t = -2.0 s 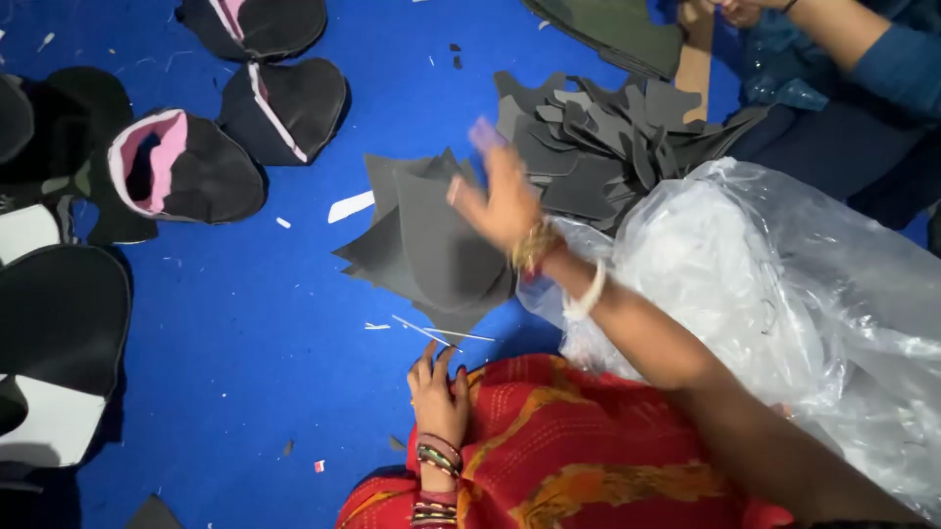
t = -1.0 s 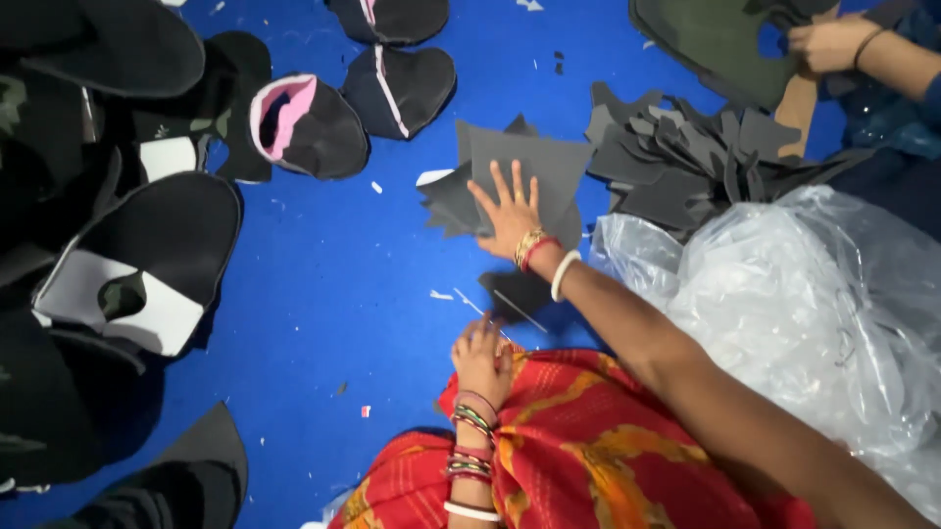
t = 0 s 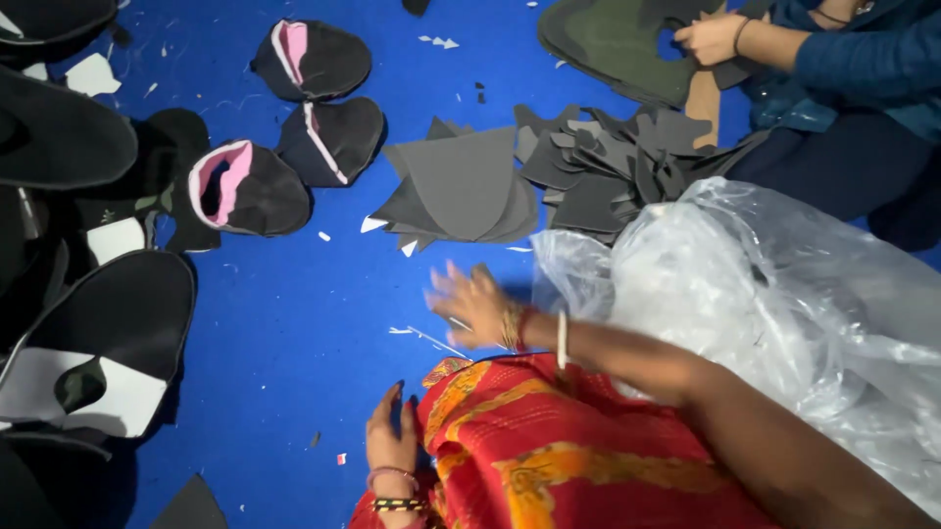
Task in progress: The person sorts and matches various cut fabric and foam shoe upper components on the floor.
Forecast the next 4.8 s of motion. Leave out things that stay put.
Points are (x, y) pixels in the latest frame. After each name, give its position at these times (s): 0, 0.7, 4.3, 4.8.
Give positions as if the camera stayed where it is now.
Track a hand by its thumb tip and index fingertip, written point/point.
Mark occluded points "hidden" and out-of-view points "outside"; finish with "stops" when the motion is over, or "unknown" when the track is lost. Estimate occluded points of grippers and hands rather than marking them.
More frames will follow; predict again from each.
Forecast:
dark grey foam cutout: (488, 287) (494, 313) (520, 310) (502, 310)
left hand: (408, 405)/(397, 384) (390, 448)/(378, 435) unknown
right hand: (449, 336)/(428, 288) (473, 380)/(453, 339) (495, 297)/(498, 281) (539, 91)/(632, 32)

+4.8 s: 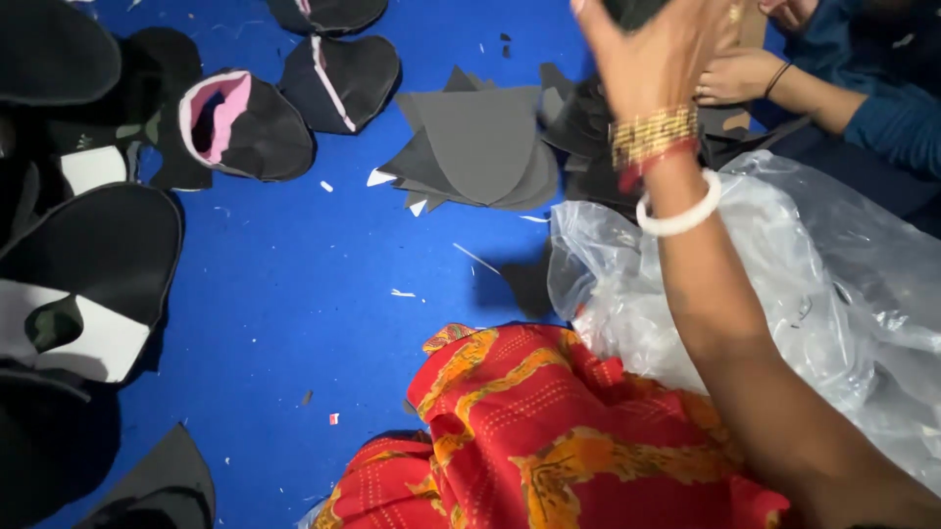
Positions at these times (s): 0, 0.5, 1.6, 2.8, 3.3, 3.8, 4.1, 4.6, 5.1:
stack of green shoe uppers: hidden hidden (181, 408) (124, 526) stops
green fabric shoe upper: hidden hidden hidden (211, 262) (273, 328) (247, 322) (242, 332) (244, 266) (267, 315)
small bunch of grey foam pieces: hidden hidden hidden hidden hidden (539, 166) (495, 232) (509, 232) (492, 216)

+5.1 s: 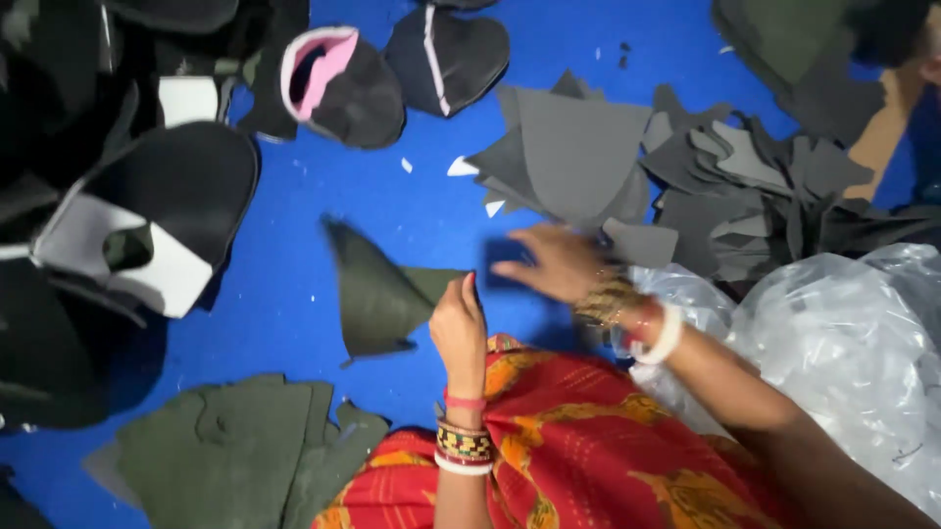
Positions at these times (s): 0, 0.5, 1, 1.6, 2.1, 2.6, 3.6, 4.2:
green fabric shoe upper: (379, 294) (389, 272) (372, 286) (367, 253) (361, 263) stops
grey notched foam panel: hidden hidden hidden hidden (645, 229) (433, 304) (427, 268) (428, 266)
left hand: (469, 277)/(471, 281) (383, 312)/(325, 307) (344, 331)/(335, 324) (333, 293)/(332, 291) (358, 345)/(315, 329) (460, 296)/(455, 281) (458, 311)/(417, 290) (459, 307)/(448, 295)
right hand: (500, 270)/(513, 236) (452, 269)/(437, 238) (461, 261)/(454, 244) (473, 251)/(468, 243) (664, 237)/(673, 227) (433, 265)/(428, 230) (462, 247)/(474, 232) (466, 247)/(468, 230)

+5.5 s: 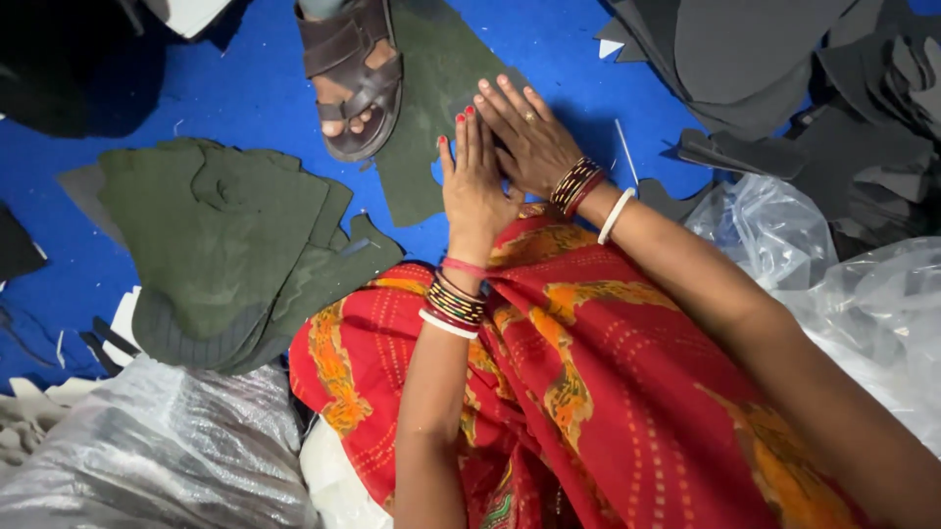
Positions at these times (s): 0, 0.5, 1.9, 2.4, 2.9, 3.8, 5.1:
grey notched foam panel: (518, 140) (508, 114) stops
grey notched foam panel: hidden hidden hidden hidden hidden (686, 96) (413, 174)
left hand: (511, 184)/(478, 123) (485, 162)/(452, 114) (456, 170)/(412, 140) (454, 165)/(409, 136) (438, 175)/(416, 140) (468, 205)/(470, 187) (399, 198)/(383, 184)
right hand: (495, 153)/(479, 97) (484, 166)/(461, 109) (473, 172)/(457, 113) (473, 162)/(455, 105) (545, 182)/(548, 123) (733, 88)/(748, 62) (457, 191)/(458, 182)

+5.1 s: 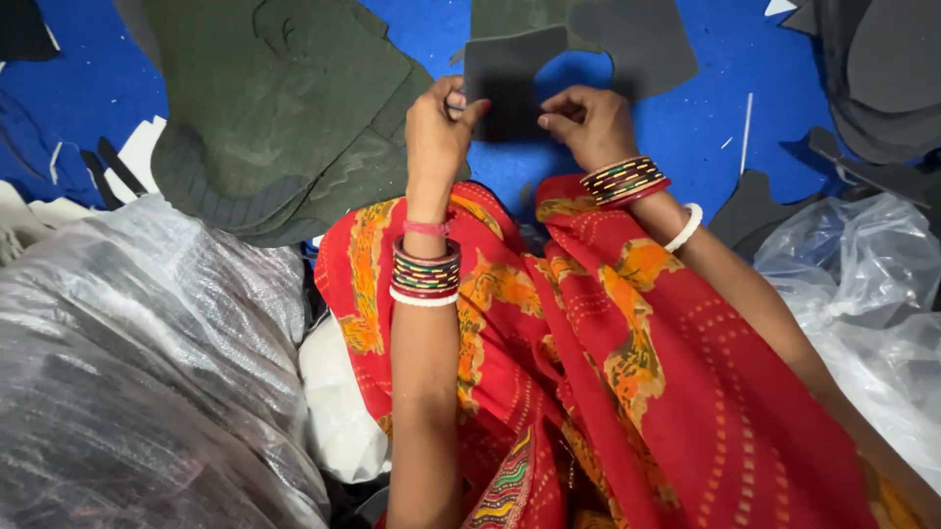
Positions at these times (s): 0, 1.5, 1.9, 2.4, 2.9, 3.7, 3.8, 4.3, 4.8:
grey notched foam panel: (509, 81) (501, 90) (489, 85) (489, 85) (489, 85) hidden hidden hidden hidden
green fabric shoe upper: hidden hidden hidden (170, 106) (194, 86) outside (635, 19) (598, 8) outside
left hand: (482, 104)/(470, 82) (555, 95)/(540, 26) (477, 58)/(454, 4) (219, 176)/(167, 182) (308, 138)/(282, 128) (253, 139)/(163, 144) (346, 116)/(294, 38) (497, 71)/(466, 8) (509, 24)/outside
right hand: (543, 118)/(547, 109) (559, 90)/(573, 23) (546, 90)/(555, 18) (548, 71)/(555, 7) (328, 122)/(238, 99) outside outside outside (624, 12)/outside

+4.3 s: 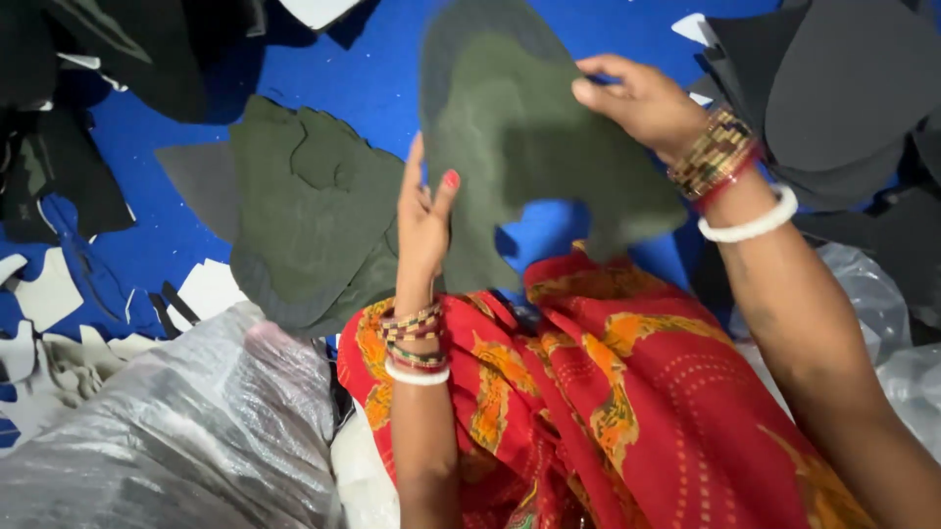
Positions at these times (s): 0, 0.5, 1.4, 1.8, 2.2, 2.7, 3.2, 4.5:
green fabric shoe upper: (522, 132) (511, 111) (488, 117) stops
grey notched foam panel: hidden hidden (725, 169) (570, 136) (587, 119) (568, 125) (571, 122) (618, 139)
left hand: (460, 180)/(428, 134) (467, 138)/(441, 94) (533, 202)/(534, 180) (569, 181)/(558, 171) (563, 198)/(550, 189) (568, 187)/(545, 147) (569, 181)/(563, 176) (569, 183)/(550, 126)
right hand: (581, 94)/(569, 76) (564, 110)/(571, 76) (757, 197)/(740, 184) (630, 149)/(626, 119) (623, 115)/(625, 104) (605, 114)/(606, 100) (604, 116)/(614, 97) (695, 257)/(701, 204)

